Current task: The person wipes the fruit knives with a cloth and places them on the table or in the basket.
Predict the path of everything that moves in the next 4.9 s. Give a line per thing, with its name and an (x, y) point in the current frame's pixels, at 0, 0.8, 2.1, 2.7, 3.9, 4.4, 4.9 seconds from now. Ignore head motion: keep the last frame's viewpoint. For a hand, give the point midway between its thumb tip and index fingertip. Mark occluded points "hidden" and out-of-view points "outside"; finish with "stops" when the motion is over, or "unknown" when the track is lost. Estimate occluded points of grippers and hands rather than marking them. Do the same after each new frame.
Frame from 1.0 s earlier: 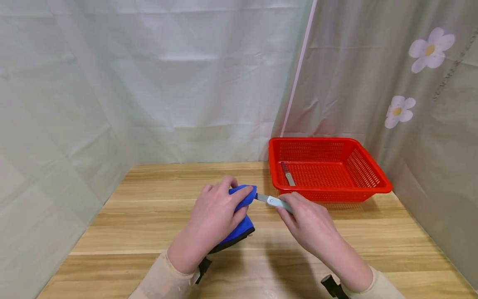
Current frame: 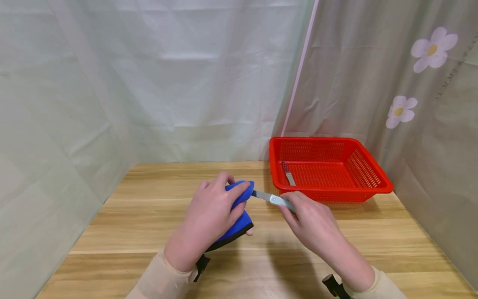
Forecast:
blue cloth with black edge: (235, 217) (246, 226) (228, 213) (244, 224) (232, 216) stops
left hand: (240, 195) (254, 204) (231, 191) (251, 202) (237, 194) (230, 190) (234, 193)

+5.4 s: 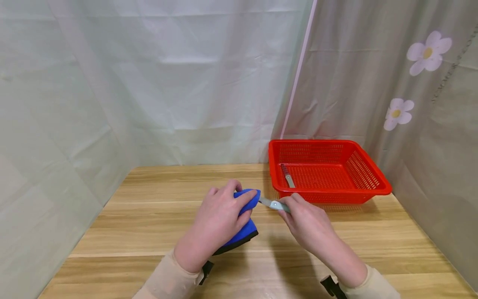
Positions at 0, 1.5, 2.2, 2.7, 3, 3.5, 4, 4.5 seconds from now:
blue cloth with black edge: (240, 223) (230, 221) (245, 227) (247, 229) (241, 226) (234, 221) (229, 218) (229, 217)
light-blue-handled fruit knife: (273, 205) (273, 205) (273, 207) (273, 207) (273, 206) (274, 204) (275, 202) (279, 196)
left hand: (247, 203) (237, 199) (252, 207) (254, 209) (248, 205) (240, 199) (234, 196) (235, 196)
right hand: (270, 211) (270, 212) (269, 212) (268, 213) (270, 212) (270, 211) (272, 209) (277, 203)

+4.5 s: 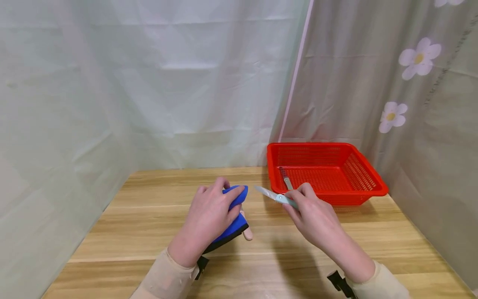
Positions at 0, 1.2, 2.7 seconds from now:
light-blue-handled fruit knife: (278, 198) (293, 173) (298, 165)
right hand: (276, 204) (292, 183) (295, 175)

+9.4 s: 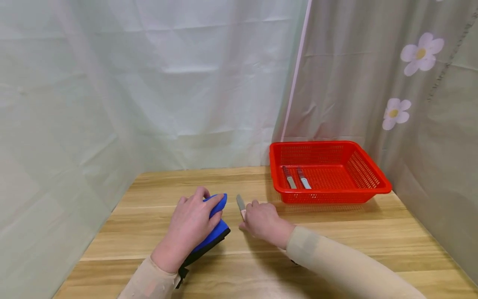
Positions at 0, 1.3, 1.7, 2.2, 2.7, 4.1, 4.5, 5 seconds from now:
blue cloth with black edge: (211, 228) (216, 227) (221, 225) (234, 219) (243, 217) (249, 221) (247, 221) (241, 217)
pink-handled fruit knife: (244, 214) (256, 214) (265, 210) (272, 202) (276, 195) (272, 196) stops
left hand: (214, 204) (219, 203) (224, 202) (237, 196) (247, 194) (256, 201) (253, 200) (247, 196)
right hand: (239, 222) (259, 219) (267, 217) (274, 210) (276, 203) (271, 204) stops

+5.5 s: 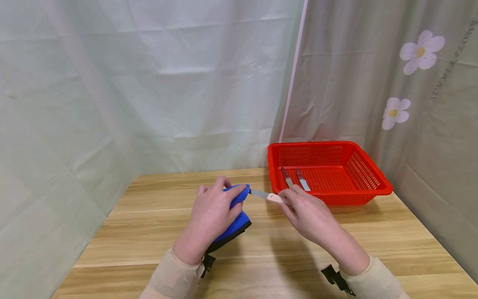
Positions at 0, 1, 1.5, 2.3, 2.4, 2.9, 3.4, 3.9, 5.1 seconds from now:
blue cloth with black edge: (232, 218) (244, 223) (247, 225) (238, 220) (235, 219) (229, 216) (228, 215) (243, 223) (231, 216)
left hand: (236, 195) (251, 202) (254, 204) (242, 198) (241, 197) (232, 193) (231, 191) (250, 201) (235, 194)

